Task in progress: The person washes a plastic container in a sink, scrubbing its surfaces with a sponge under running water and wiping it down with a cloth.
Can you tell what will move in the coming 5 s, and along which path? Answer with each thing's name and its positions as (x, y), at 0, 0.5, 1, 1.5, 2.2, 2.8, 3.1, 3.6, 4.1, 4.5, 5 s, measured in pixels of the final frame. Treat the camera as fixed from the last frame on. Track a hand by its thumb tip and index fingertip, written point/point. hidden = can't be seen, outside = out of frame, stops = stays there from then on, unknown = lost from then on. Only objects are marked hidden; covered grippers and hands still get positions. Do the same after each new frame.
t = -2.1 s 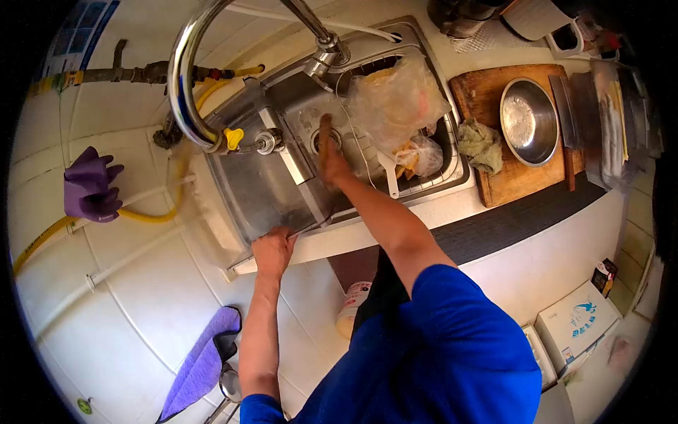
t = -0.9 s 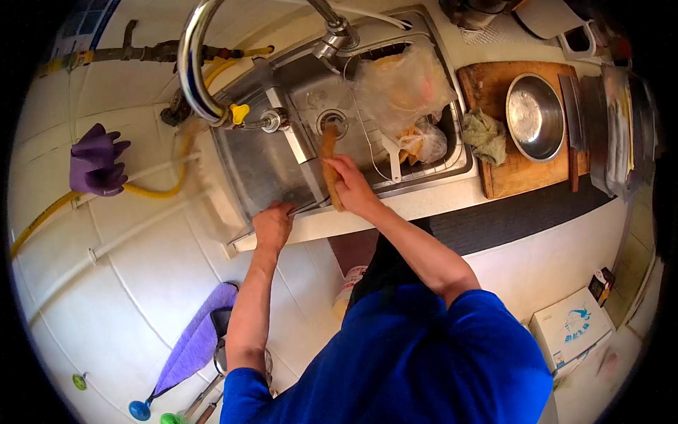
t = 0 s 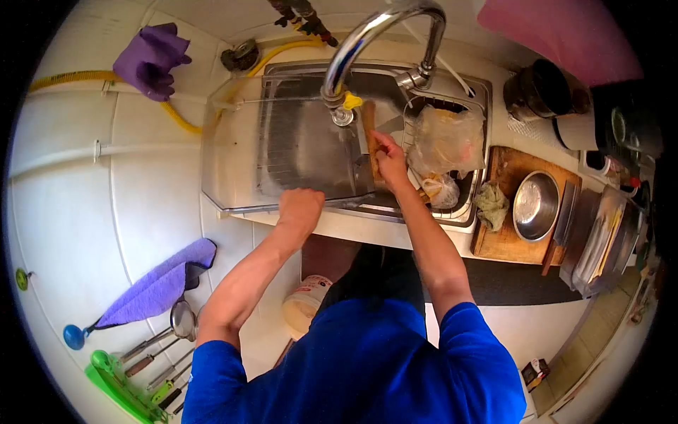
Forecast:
clear plastic drawer container: (286, 148) (284, 193) (283, 241) (250, 214) (285, 198) (316, 193) (327, 186) (333, 188) (326, 176) (323, 176) (302, 160)
long brown loofah sponge: (371, 138) (367, 138) (366, 135) (370, 142) (364, 152) (259, 160) (333, 125) (354, 114) (240, 142) (364, 143) (350, 140)
left hand: (316, 206)/(314, 207) (331, 238)/(323, 225) (274, 273)/(248, 262) (156, 195)/(175, 223) (199, 186)/(226, 181) (248, 164)/(266, 162) (260, 150)/(275, 150) (264, 153)/(280, 155) (264, 130)/(278, 134) (262, 133)/(271, 138) (234, 119)/(244, 124)
right hand: (379, 154)/(370, 132) (377, 147)/(363, 124) (375, 147)/(361, 125) (380, 153)/(367, 132) (374, 145)/(368, 119) (290, 179)/(271, 157) (353, 146)/(341, 130) (368, 138)/(357, 126) (299, 180)/(261, 163) (376, 152)/(360, 136) (355, 149)/(349, 137)

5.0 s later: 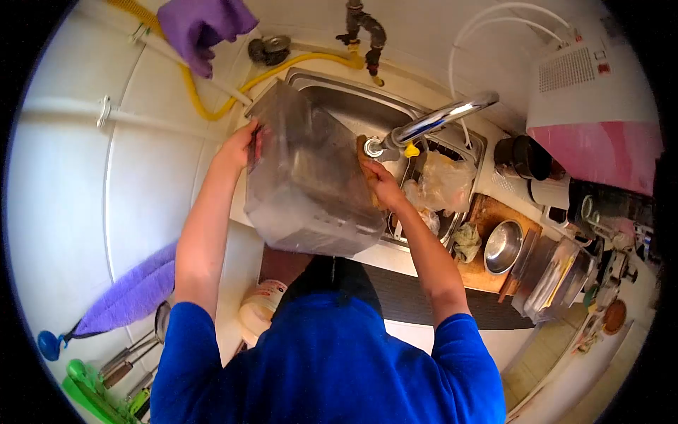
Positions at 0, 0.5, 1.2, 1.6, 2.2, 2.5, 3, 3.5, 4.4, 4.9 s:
clear plastic drawer container: (312, 175) (305, 187) (303, 176) (267, 187) (247, 210) (243, 201) (257, 197) (268, 198) (274, 200) (252, 230)
long brown loofah sponge: (367, 167) (372, 192) (357, 188) (344, 152) (288, 108) (321, 168) (356, 184) (367, 189) stops
pale green dishcloth: (466, 242) (466, 242) (466, 242) (466, 242) (466, 242) (466, 242) (466, 242) (466, 242) (468, 233) (421, 234)
left hand: (252, 116)/(262, 124) (249, 125)/(254, 132) (238, 144)/(248, 141) (234, 141)/(255, 133) (200, 203)/(229, 173) (162, 225)/(187, 195) (181, 226)/(198, 197) (188, 230)/(199, 199) (195, 228)/(203, 206) (198, 241)/(207, 218)
right hand: (367, 176)/(362, 163) (367, 194)/(366, 184) (357, 215)/(353, 190) (355, 203)/(355, 162) (324, 167)/(305, 134) (358, 224)/(352, 197) (361, 173)/(365, 161) (398, 156)/(413, 139) (462, 251)/(469, 238) (446, 231)/(428, 215)

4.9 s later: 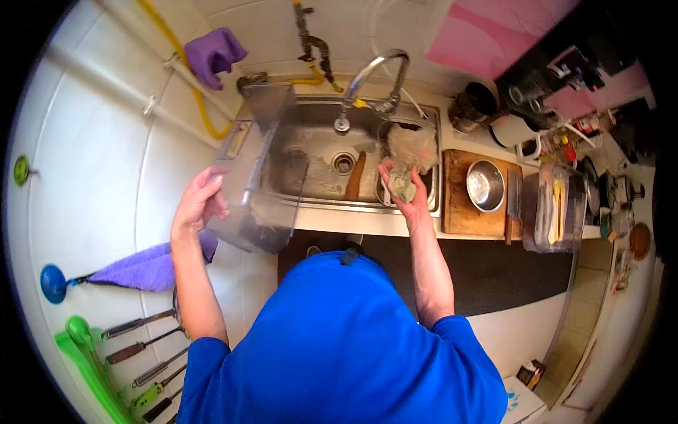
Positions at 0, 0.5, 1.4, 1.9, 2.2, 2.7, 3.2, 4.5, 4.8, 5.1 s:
clear plastic drawer container: (260, 172) (239, 180) (233, 183) (235, 175) (239, 173) (236, 179) (221, 190) hidden (226, 194) (227, 187)
pale green dishcloth: (400, 182) (352, 159) (329, 157) (320, 153) (320, 149) (324, 164) (260, 107) (215, 170) (242, 101) (202, 179)
left hand: (220, 178)/(226, 170) (216, 181)/(225, 174) (214, 184)/(223, 178) (215, 183)/(224, 177) (215, 183)/(224, 177) (216, 177)/(224, 179) (204, 200)/(220, 202) unknown
right hand: (415, 165)/(397, 160) (361, 145)/(347, 144) (328, 132)/(323, 140) (319, 126)/(318, 137) (315, 122)/(316, 134) (325, 158)/(315, 156) (262, 111)/(260, 96) (226, 155)/(211, 160) (259, 103)/(252, 100) (220, 180)/(208, 183)

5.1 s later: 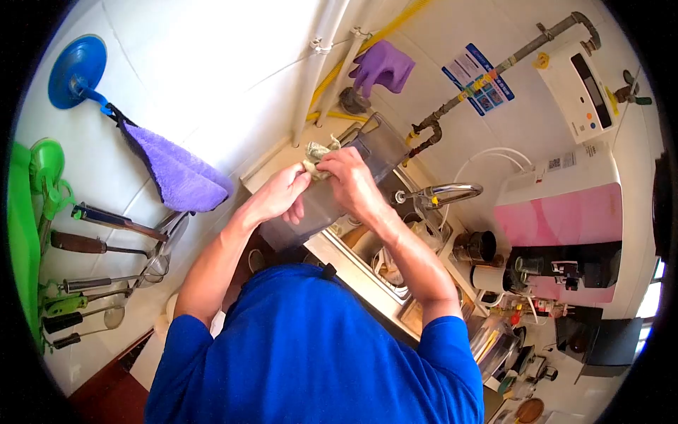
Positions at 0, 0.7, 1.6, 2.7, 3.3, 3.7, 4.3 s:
pale green dishcloth: (319, 158) (380, 133) (334, 199) (335, 164) (384, 133) (432, 160) (338, 178)
left hand: (310, 172)/(310, 183) (303, 179)/(304, 190) (303, 177)/(303, 188) (301, 181)/(302, 192) (287, 198)/(288, 209) (289, 195)/(291, 207) (306, 157)/(319, 182)
right hand: (334, 175)/(322, 168) (387, 149)/(380, 138) (355, 211)/(341, 204) (358, 183)/(344, 172) (398, 153)/(386, 140) (443, 161)/(440, 148) (341, 209)/(332, 186)

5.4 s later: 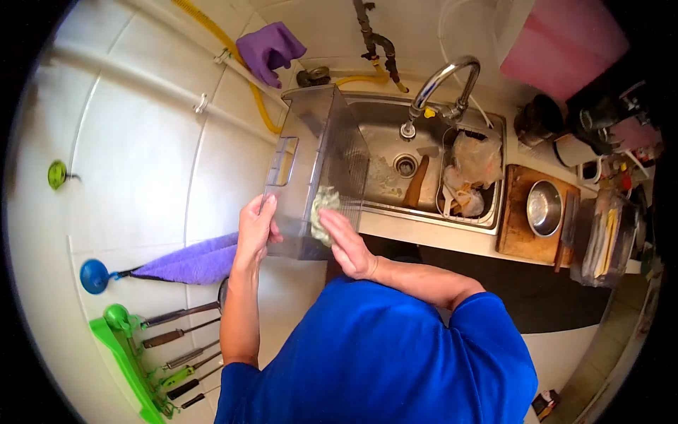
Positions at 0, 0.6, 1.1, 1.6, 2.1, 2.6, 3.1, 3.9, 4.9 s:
clear plastic drawer container: (316, 170) (326, 173) (327, 171) (327, 167) (325, 165) (327, 160) (333, 153) (332, 158) (342, 179)
pale green dishcloth: (324, 212) (357, 136) (344, 105) (362, 166) (369, 161) (357, 149) (344, 242) (362, 190) (377, 229)
left hand: (273, 196)/(279, 197) (280, 198)/(285, 199) (285, 195)/(288, 197) (285, 192)/(289, 195) (283, 191)/(289, 194) (288, 178)/(294, 187) (290, 169)/(293, 183) (309, 170)/(312, 183) (325, 165)/(334, 168)
right hand: (334, 245)/(323, 219) (362, 139)/(358, 122) (349, 108)/(347, 86) (362, 177)/(367, 157) (368, 168)/(371, 150) (359, 168)/(359, 143) (343, 235)/(341, 231) (362, 219)/(357, 186) (372, 249)/(373, 228)

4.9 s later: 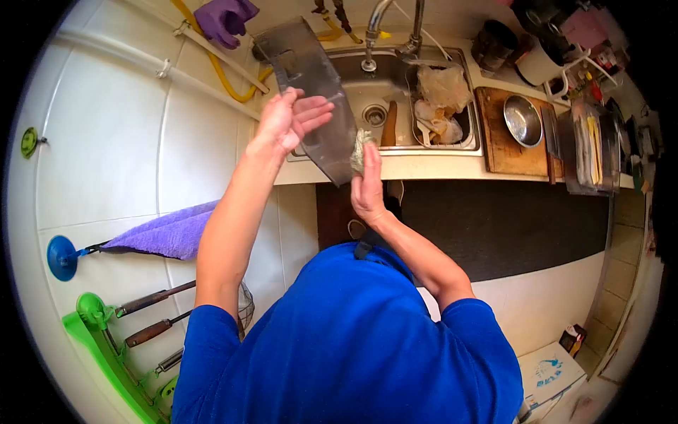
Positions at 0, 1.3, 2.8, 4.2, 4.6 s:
clear plastic drawer container: (312, 101) (328, 98) (408, 164) (424, 155) (424, 154)
pale green dishcloth: (360, 151) (377, 160) (489, 206) (464, 142) (401, 123)
left hand: (293, 88)/(302, 92) (291, 86)/(305, 91) (392, 257)/(388, 256) (365, 189)/(365, 188) (359, 183)/(366, 190)
right hand: (360, 176)/(355, 149) (366, 169)/(375, 151) (505, 181)/(487, 184) (465, 148)/(465, 136) (398, 139)/(393, 118)

